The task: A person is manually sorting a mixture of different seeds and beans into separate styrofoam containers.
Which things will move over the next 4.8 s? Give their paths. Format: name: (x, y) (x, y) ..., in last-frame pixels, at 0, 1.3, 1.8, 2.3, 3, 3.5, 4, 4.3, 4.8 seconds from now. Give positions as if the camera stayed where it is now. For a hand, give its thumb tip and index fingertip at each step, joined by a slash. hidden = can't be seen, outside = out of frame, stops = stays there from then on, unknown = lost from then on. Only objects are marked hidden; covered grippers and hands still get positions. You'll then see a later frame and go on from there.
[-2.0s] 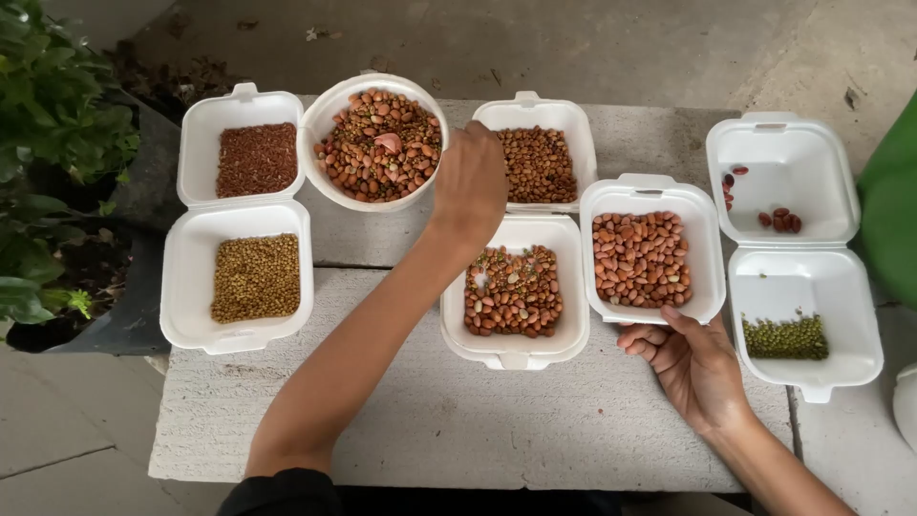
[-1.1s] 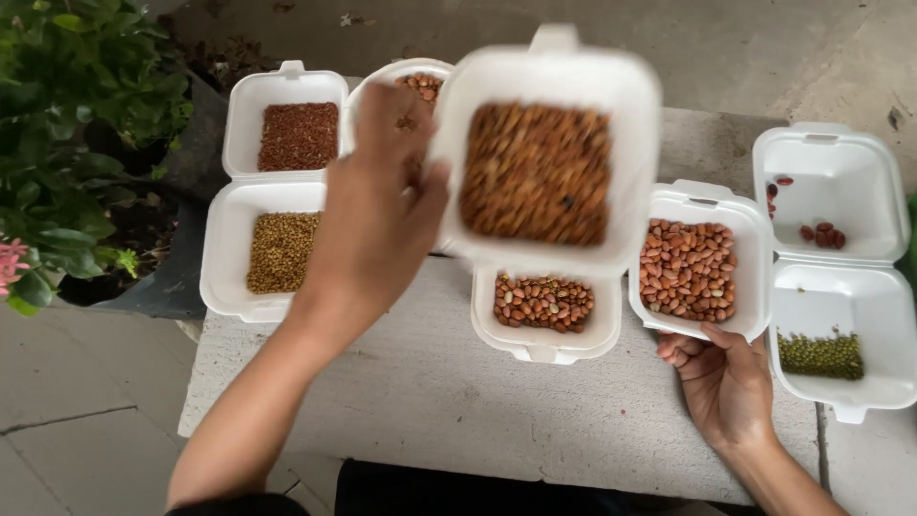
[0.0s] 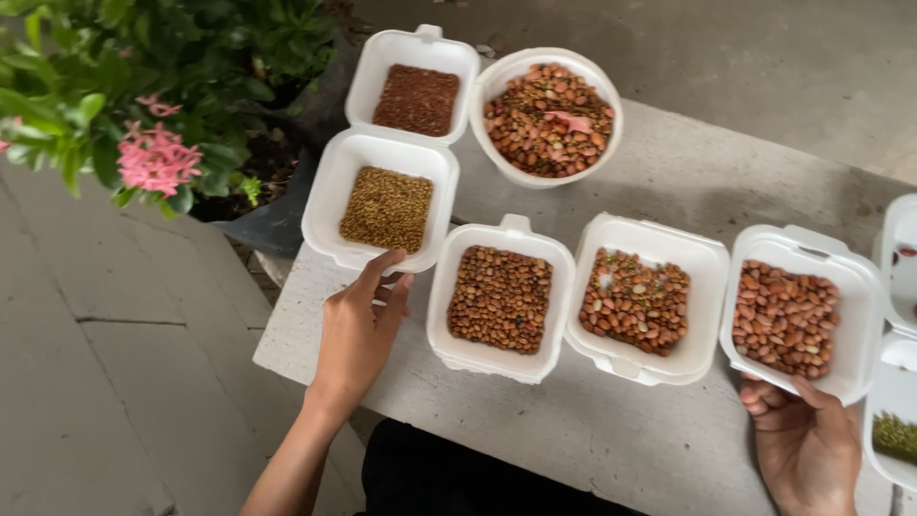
foam tray of brown beans: (500, 300) (491, 261) (493, 255) (493, 255) (493, 255) (494, 275) (377, 196) stops
foam tray of mixed seeds: (640, 301) (640, 301) (643, 300) (646, 258) (656, 257) stops
foam tray of peanuts: (794, 314) (792, 314) (793, 301) (798, 297) (801, 297) (799, 293) (804, 298) (801, 299) (795, 301)
left hand: (407, 285)/(401, 252) (461, 312)/(475, 312) (597, 351)/(614, 342) (601, 300)/(620, 295) (571, 352)/(582, 313) (487, 341)/(499, 333) (383, 270)/(389, 256) (341, 271)/(382, 243) (605, 260)/(624, 258)
right hand: (797, 379)/(794, 348) (794, 377)/(803, 339) (800, 359)/(812, 320) (802, 359)/(819, 320) (802, 358)/(823, 313) (801, 353)/(811, 313) (804, 356)/(823, 316) (800, 362)/(811, 324) (798, 365)/(818, 320)

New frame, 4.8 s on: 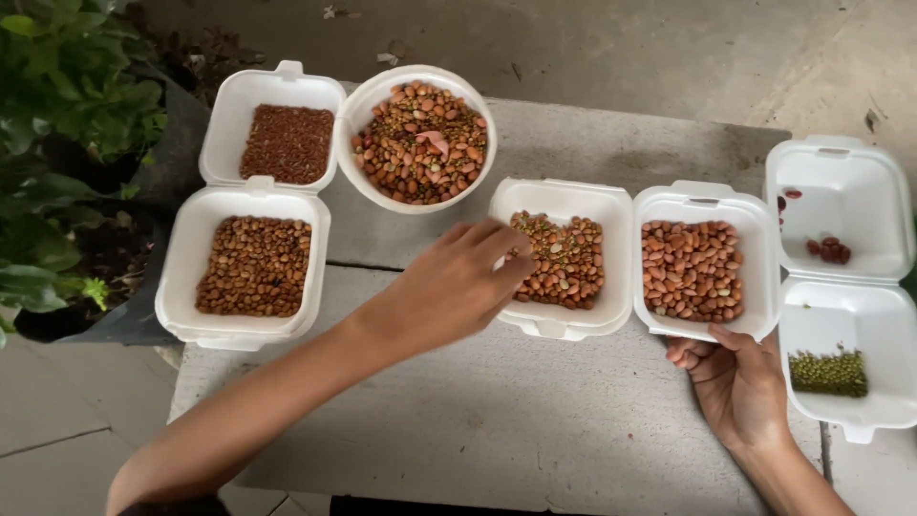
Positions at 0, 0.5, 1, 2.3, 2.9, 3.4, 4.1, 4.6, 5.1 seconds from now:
left hand: (507, 273)/(524, 267) (520, 250)/(513, 279) (656, 239)/(676, 222) (521, 231)/(544, 223) (506, 258)/(500, 259) (592, 240)/(573, 243) (514, 231)/(517, 257) (645, 257)/(670, 217) (545, 280)/(529, 290)
right hand: (713, 328)/(724, 278) (705, 332)/(699, 301) (707, 333)/(711, 297) (709, 329)/(699, 301) (709, 331)/(699, 305) (708, 332)/(704, 300) stops

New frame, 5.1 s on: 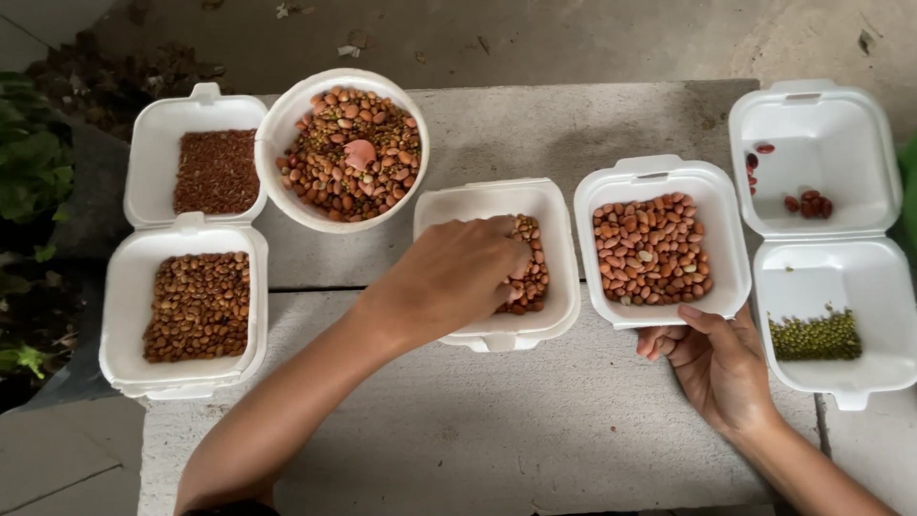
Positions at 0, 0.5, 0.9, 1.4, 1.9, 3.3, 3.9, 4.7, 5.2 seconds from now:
left hand: (502, 280)/(482, 295) (511, 280)/(507, 294) (578, 255)/(588, 224) (501, 266)/(503, 277) (498, 261)/(492, 289) (491, 264)/(487, 290) (542, 263)/(548, 263) (605, 262)/(622, 214) (512, 281)/(488, 307)

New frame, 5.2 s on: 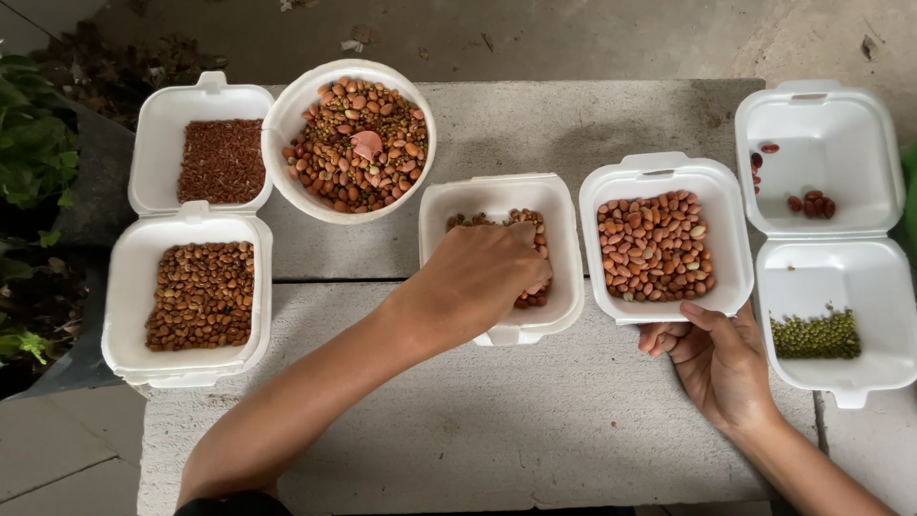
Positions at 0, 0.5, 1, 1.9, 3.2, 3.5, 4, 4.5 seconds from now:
left hand: (516, 276)/(492, 301) (521, 282)/(508, 300) (536, 271)/(523, 269) (516, 278)/(510, 289) (484, 256)/(483, 283) (476, 254)/(487, 275) (500, 269)/(486, 273) (568, 237)/(583, 236)

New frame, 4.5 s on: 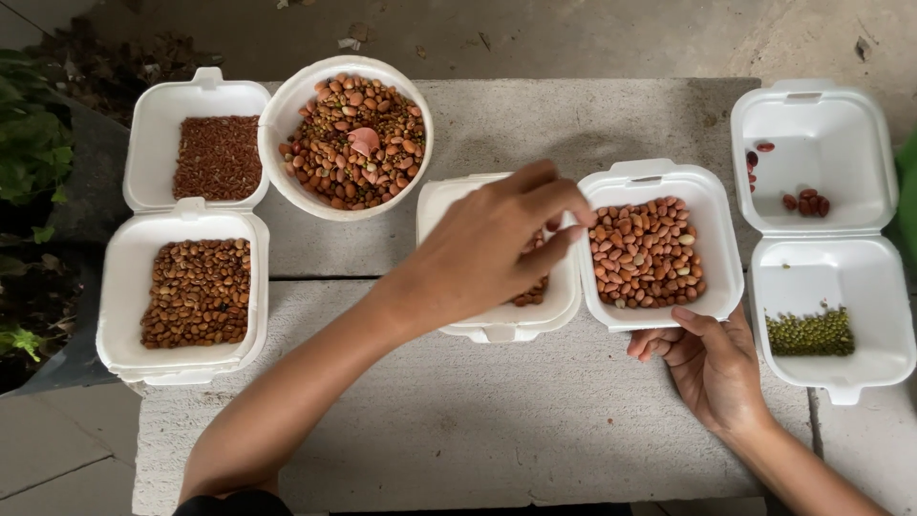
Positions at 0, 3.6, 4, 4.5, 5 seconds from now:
left hand: (564, 234)/(579, 233) (724, 240)/(745, 185) (445, 234)/(452, 266) (455, 242)/(454, 255) (487, 217)/(474, 231)

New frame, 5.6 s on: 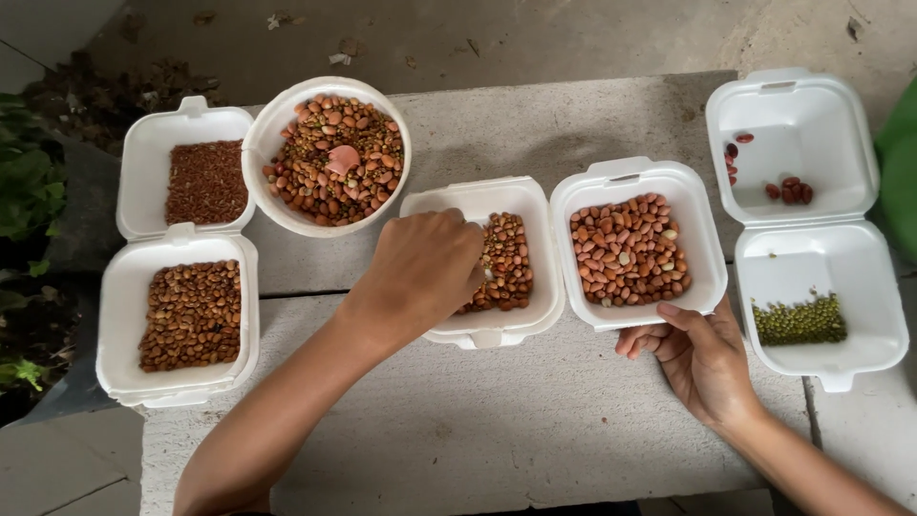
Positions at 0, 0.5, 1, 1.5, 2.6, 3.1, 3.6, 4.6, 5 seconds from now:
left hand: (474, 258)/(452, 271) (474, 255)/(465, 263) (476, 274)/(464, 287) (536, 279)/(547, 274) (452, 253)/(452, 282) (523, 256)/(547, 223) (448, 266)/(446, 294) (486, 262)/(515, 252) (460, 262)/(469, 272)

